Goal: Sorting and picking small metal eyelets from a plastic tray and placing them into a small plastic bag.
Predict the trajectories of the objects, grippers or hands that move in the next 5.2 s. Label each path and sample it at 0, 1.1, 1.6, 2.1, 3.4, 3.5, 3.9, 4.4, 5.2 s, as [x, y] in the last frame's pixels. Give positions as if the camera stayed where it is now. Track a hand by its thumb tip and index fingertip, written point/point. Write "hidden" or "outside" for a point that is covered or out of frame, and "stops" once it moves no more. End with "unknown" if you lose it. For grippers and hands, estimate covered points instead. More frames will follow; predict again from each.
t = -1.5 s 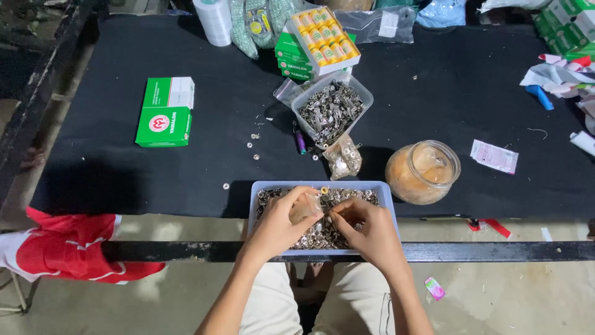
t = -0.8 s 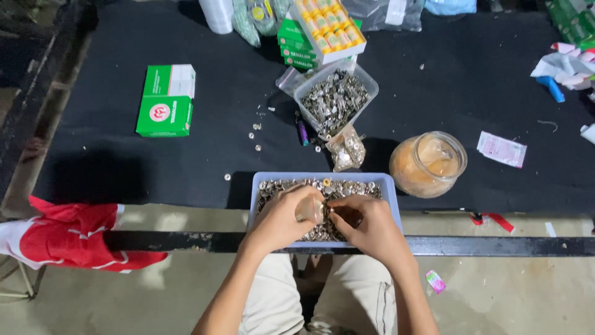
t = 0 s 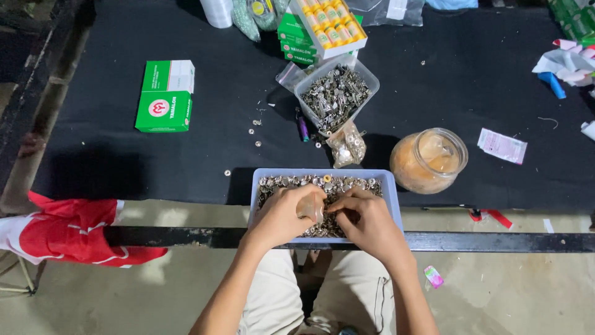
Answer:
small clear plastic bag: [311, 208] [312, 209] [312, 211] [298, 193] [261, 189] [264, 189] [265, 188] [261, 185] [289, 186]
left hand: [313, 222]/[325, 196] [326, 219]/[326, 202] [331, 222]/[327, 209] [312, 188]/[303, 191] [266, 184]/[278, 191] [270, 184]/[280, 193] [274, 183]/[284, 189] [271, 178]/[284, 186] [303, 184]/[299, 184]
right hand: [339, 212]/[329, 211] [334, 206]/[331, 203] [332, 216]/[325, 201] [337, 203]/[337, 189] [383, 211]/[395, 197] [394, 214]/[397, 196] [396, 210]/[394, 202] [396, 209]/[389, 204] [336, 215]/[349, 191]

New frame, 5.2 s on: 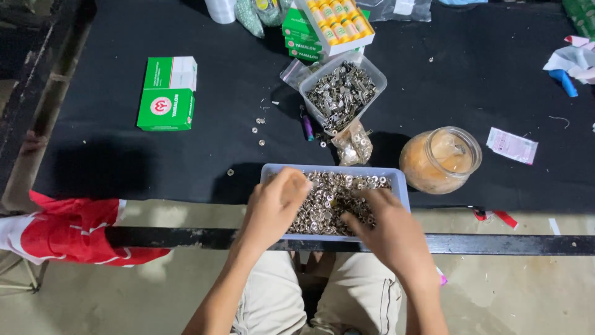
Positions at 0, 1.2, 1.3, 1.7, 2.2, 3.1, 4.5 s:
small clear plastic bag: [294, 187] [313, 201] [313, 201] [312, 201] [313, 202] [309, 197] [315, 204]
left hand: [309, 186]/[304, 185] [315, 212]/[328, 194] [316, 212]/[329, 194] [319, 208]/[329, 190] [326, 205]/[331, 193] [317, 199]/[328, 184] [329, 207]/[331, 196]
right hand: [342, 217]/[355, 192] [339, 206]/[335, 186] [336, 206]/[336, 186] [338, 213]/[331, 187] [341, 204]/[340, 192] [341, 194]/[342, 185] [342, 205]/[339, 193]

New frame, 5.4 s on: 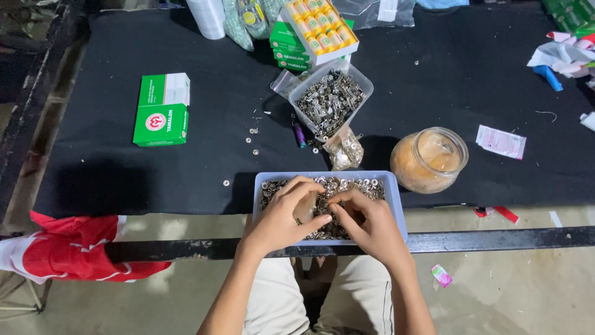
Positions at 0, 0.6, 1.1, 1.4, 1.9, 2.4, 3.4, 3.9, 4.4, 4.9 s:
small clear plastic bag: [306, 207] [301, 215] [299, 213] [297, 208] [324, 198] [320, 195] [312, 194] [311, 196] stops
left hand: [329, 220]/[325, 194] [318, 219]/[314, 208] [314, 212]/[316, 200] [303, 214]/[303, 208] [318, 203]/[320, 194] [328, 213]/[309, 157] [312, 201]/[314, 187] stops
right hand: [335, 209]/[330, 203] [312, 219]/[309, 208] [317, 209]/[292, 201] [308, 212]/[297, 196] [349, 187]/[350, 193] [338, 193]/[335, 202] [314, 226]/[329, 186] [323, 214]/[330, 189] [333, 207]/[329, 190] [327, 206]/[327, 192]

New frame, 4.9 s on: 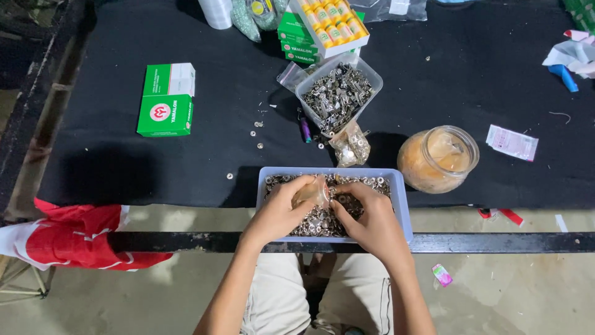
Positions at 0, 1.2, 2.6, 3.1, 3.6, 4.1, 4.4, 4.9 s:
left hand: [316, 201]/[322, 182] [313, 199]/[323, 187] [321, 205]/[323, 182] [319, 187]/[322, 169] [327, 198]/[320, 177] [332, 216]/[330, 186] [329, 200]/[328, 178] [313, 184]/[317, 179]
right hand: [332, 203]/[332, 189] [343, 196]/[341, 194] [350, 192]/[343, 189] [335, 208]/[330, 190] [340, 202]/[336, 192] [336, 201]/[332, 196] [349, 192]/[342, 188] [327, 215]/[326, 198]

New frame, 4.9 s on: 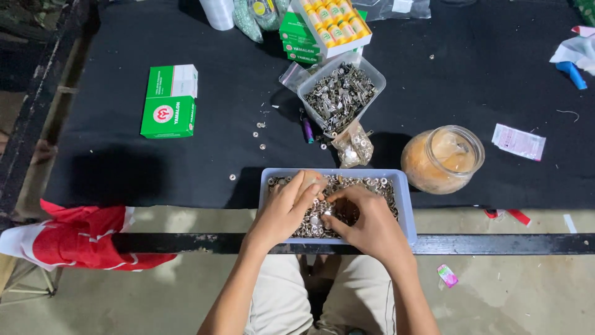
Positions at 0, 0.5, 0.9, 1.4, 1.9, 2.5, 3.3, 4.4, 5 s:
small clear plastic bag: [312, 184] [307, 183] [309, 183] [315, 198] [306, 185] [310, 187] [308, 187] [309, 187] [311, 194]
left hand: [315, 185]/[319, 180] [313, 181]/[321, 176] [316, 181]/[323, 173] [332, 207]/[332, 182] [315, 186]/[316, 186] [320, 187]/[325, 184] [318, 184]/[324, 178] [317, 189]/[319, 182] [330, 201]/[330, 180]
right hand: [329, 217]/[327, 200] [337, 201]/[335, 194] [338, 197]/[337, 191] [339, 198]/[328, 198] [333, 208]/[338, 186] [334, 211]/[330, 188] [335, 205]/[333, 186] [338, 201]/[335, 191] [351, 190]/[343, 184]

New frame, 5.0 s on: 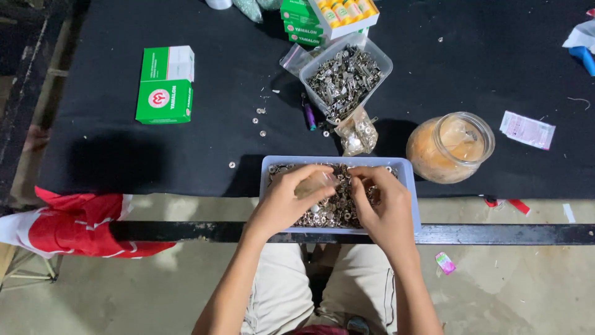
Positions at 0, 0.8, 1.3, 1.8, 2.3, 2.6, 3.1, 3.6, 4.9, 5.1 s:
small clear plastic bag: [315, 183] [309, 171] [314, 176] [319, 189] [308, 171] [310, 174] [317, 182] [321, 192] [315, 178] [317, 185]
left hand: [335, 190]/[334, 169] [321, 169]/[326, 165] [321, 178]/[327, 173] [337, 202]/[335, 174] [322, 174]/[321, 161] [322, 171]/[324, 168] [331, 179]/[334, 175] [340, 207]/[334, 178] [331, 179]/[329, 171] [336, 193]/[334, 172]
right hand: [356, 179]/[348, 172] [355, 181]/[349, 169] [342, 184]/[340, 176] [351, 181]/[346, 175] [356, 179]/[351, 170] [345, 182]/[341, 166] [347, 182]/[345, 177] [345, 185]/[337, 178] [345, 182]/[342, 177] [349, 178]/[346, 175]

